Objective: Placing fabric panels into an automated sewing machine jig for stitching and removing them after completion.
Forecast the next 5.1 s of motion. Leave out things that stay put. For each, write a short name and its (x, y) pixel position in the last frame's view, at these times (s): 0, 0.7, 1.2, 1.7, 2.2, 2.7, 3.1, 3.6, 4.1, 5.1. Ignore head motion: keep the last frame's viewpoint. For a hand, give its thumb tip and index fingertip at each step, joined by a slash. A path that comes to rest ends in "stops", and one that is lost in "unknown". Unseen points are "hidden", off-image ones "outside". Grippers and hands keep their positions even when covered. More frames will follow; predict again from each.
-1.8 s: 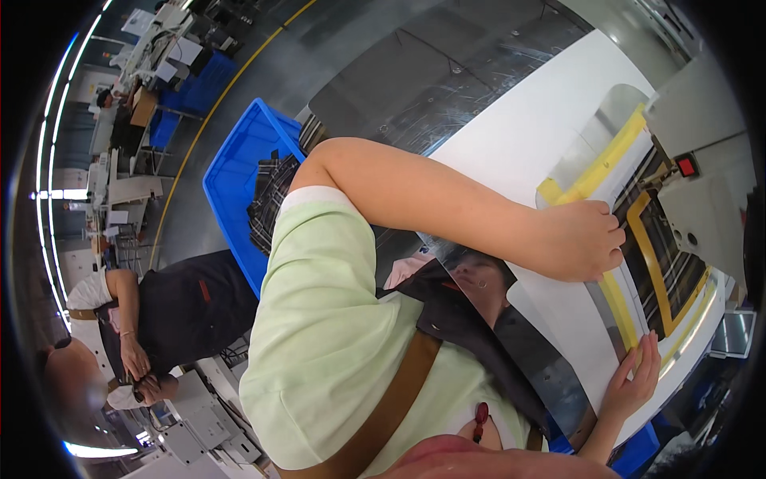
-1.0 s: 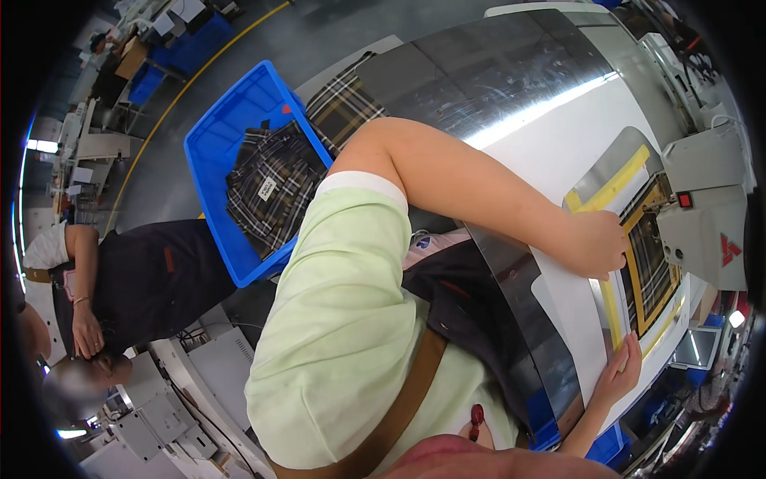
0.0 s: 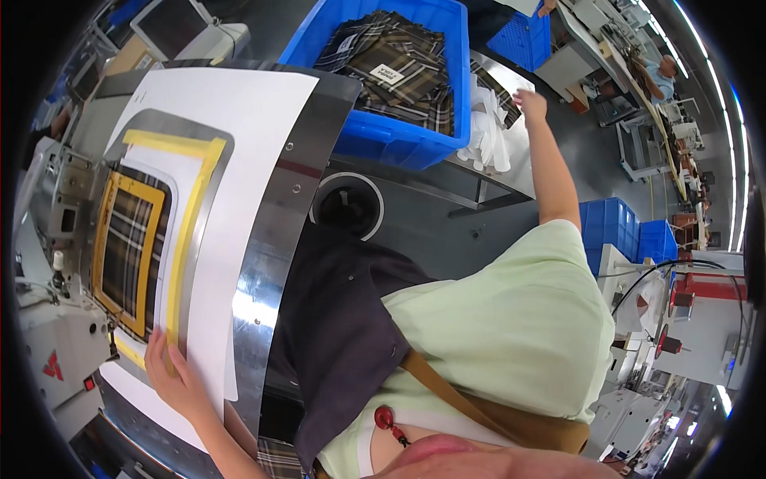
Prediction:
plaid fabric panel with white label: (397, 69) (397, 69) (380, 48) (154, 310) (164, 319) (170, 333) (164, 334) (153, 330) (150, 341) (169, 381)
left hand: (167, 346)/(161, 334) (164, 352)/(160, 341) (170, 352)/(165, 342) (143, 338)/(162, 308) (148, 351)/(138, 325) (141, 357)/(134, 341) (142, 361)/(133, 339) (143, 358)/(134, 339) (145, 368)/(133, 348) (159, 394)/(160, 405)
right hand: (517, 87)/(514, 88) (425, 77)/(426, 62) (419, 42)/(414, 41) (255, 286)/(228, 299) (170, 223)/(158, 223) (188, 235)/(219, 245) (188, 261)/(203, 268) (201, 281)/(190, 269) (182, 299)/(169, 288) (183, 314)/(168, 329)

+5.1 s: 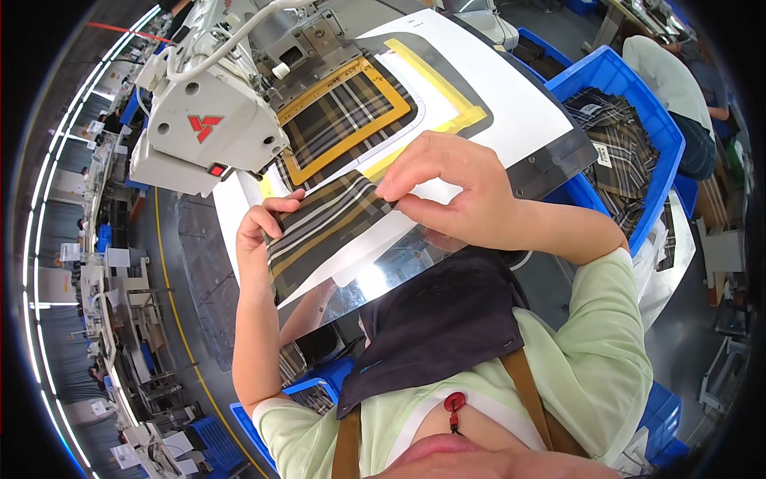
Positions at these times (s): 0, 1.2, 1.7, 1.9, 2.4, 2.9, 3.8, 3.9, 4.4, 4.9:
plaid fabric panel with white label: (326, 228) (319, 199) (357, 190) (445, 172) (662, 297) (649, 292) hidden hidden hidden hidden
plaid fabric panel with white label: (621, 160) (621, 160) (621, 160) (621, 160) (621, 160) (621, 160) (629, 105) (581, 79) (424, 129) (343, 136)
left hand: (285, 230)/(273, 238) (266, 211)/(274, 199) (309, 191)/(315, 170) (311, 171)/(322, 147) (305, 161)/(315, 151) (310, 170)/(321, 162) (354, 201)/(363, 198) (353, 197)/(360, 185) (351, 202)/(354, 192) (263, 185)/(261, 178)
right hand: (403, 196)/(393, 195) (393, 168)/(380, 152) (402, 162)/(393, 159) (499, 153)/(507, 160) (661, 302)/(661, 301) (680, 265)/(675, 271) (636, 100)/(637, 98) (607, 79)/(606, 77) (410, 86)/(412, 85) (316, 104)/(315, 100)

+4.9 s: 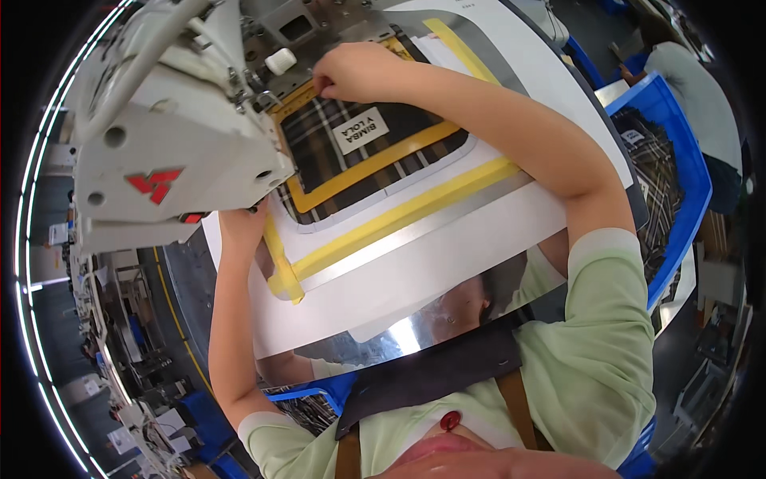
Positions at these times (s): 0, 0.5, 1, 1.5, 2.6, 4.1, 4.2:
plaid fabric panel with white label: (357, 129) (344, 145) (346, 144) (384, 117) (382, 115) (370, 117) (368, 117)
left hand: (259, 190)/(255, 180) (275, 159)/(280, 142) (289, 165)/(288, 144) (308, 172)/(305, 157) (305, 177)/(298, 157) (306, 166)/(303, 149) (305, 167)/(302, 149)
right hand: (327, 93)/(325, 87) (314, 101)/(309, 94) (333, 155)/(327, 150) (355, 202)/(334, 186) (352, 202)/(326, 185) (358, 190)/(338, 178) (358, 190)/(337, 178)

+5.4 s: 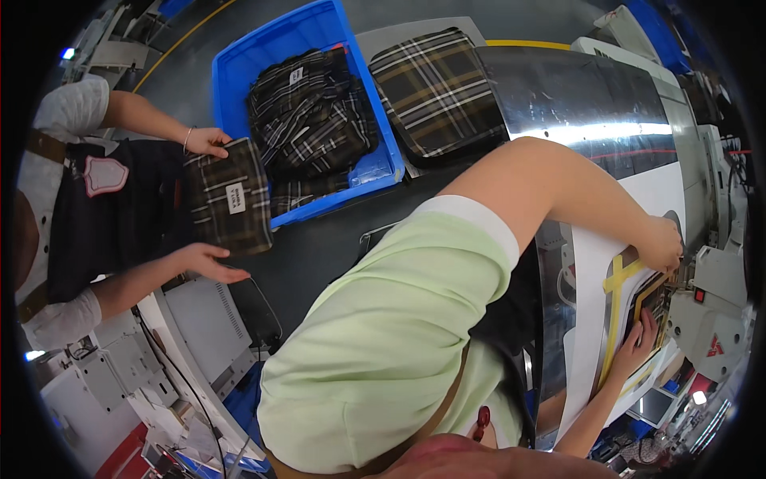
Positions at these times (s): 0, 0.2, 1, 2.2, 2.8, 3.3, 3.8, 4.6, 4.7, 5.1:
plaid fabric panel with white label: (653, 311) (651, 315) (646, 325) (641, 334) (641, 334) (641, 334) (641, 334) (641, 334) (641, 334) (639, 358)
left hand: (659, 274)/(664, 267) (646, 246)/(651, 234) (637, 234)/(645, 217) (648, 237)/(652, 220) (642, 229)/(647, 209) (640, 227)/(647, 208) (641, 229)/(648, 209) (634, 228)/(640, 212) (632, 227)/(639, 213) (624, 215)/(634, 205)
right hand: (640, 323)/(645, 311) (645, 322)/(651, 312) (645, 333)/(649, 325) (646, 406)/(652, 404) (646, 388)/(652, 387) (641, 384)/(645, 383) (641, 384)/(645, 382) (634, 389)/(639, 389) (630, 388)/(635, 386) (627, 386)/(633, 385)

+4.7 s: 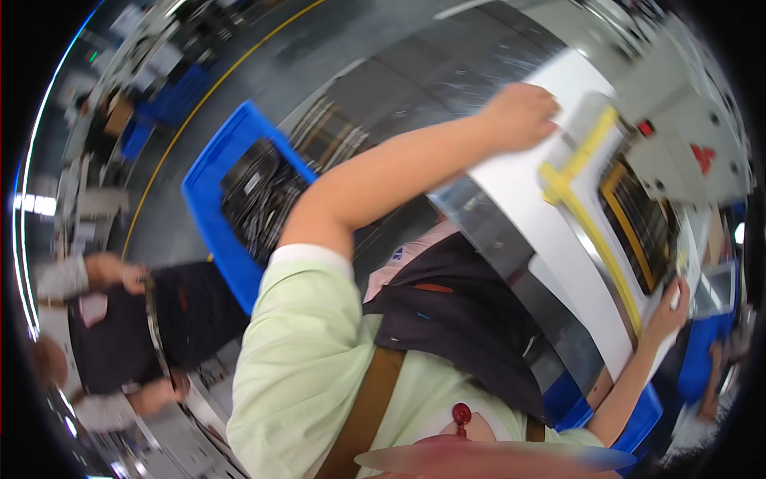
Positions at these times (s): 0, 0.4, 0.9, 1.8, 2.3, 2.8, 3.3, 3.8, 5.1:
plaid fabric panel with white label: (640, 224) (657, 245) (698, 274) (688, 317) (634, 217) (622, 224) stops
left hand: (560, 130)/(559, 113) (540, 124)/(546, 110) (539, 114)/(543, 100) (539, 137)/(548, 122) (578, 151)/(584, 139) (621, 185)/(633, 177) (616, 186)/(635, 181) (620, 184)/(632, 177) (628, 172)/(639, 169)
right hand: (677, 284)/(683, 280) (667, 283)/(673, 278) (694, 300)/(697, 300) (679, 348)/(686, 344) (637, 241)/(642, 228) (633, 251)/(632, 237) (646, 246)/(658, 233) (644, 245)/(656, 233) (661, 244)/(667, 233)

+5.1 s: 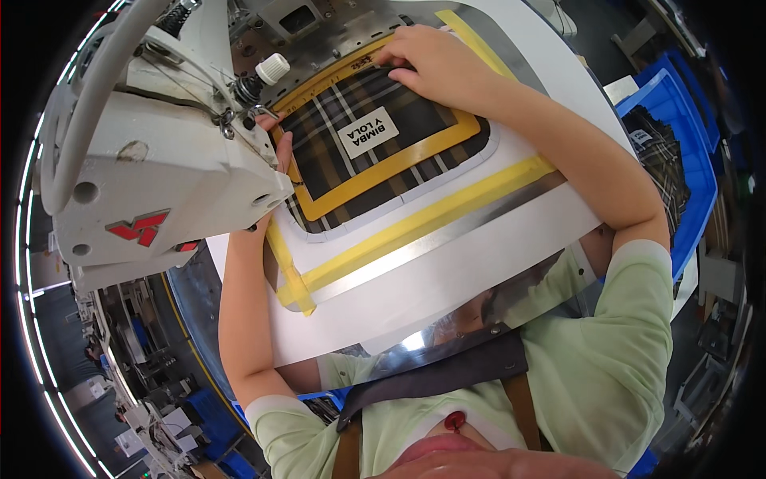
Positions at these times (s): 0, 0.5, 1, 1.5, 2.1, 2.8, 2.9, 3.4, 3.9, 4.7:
plaid fabric panel with white label: (364, 126) (364, 127) (367, 124) (373, 123) (366, 125) (391, 107) (393, 103) (387, 114) (373, 120) (366, 121)
left hand: (285, 132)/(279, 117) (283, 121)/(277, 118) (287, 117)/(279, 119) (271, 121)/(271, 124) (283, 131)/(284, 121) (311, 163)/(306, 132) (312, 163)/(304, 125) (312, 164)/(306, 126) (297, 179)/(299, 123) (286, 153)/(287, 138)
right hand: (393, 72)/(382, 56) (389, 56)/(385, 47) (391, 57)/(383, 42) (396, 57)/(389, 42) (395, 55)/(392, 44) (370, 197)/(349, 181) (365, 198)/(346, 181) (369, 205)/(340, 189) (358, 210)/(334, 195) (348, 213)/(326, 198)

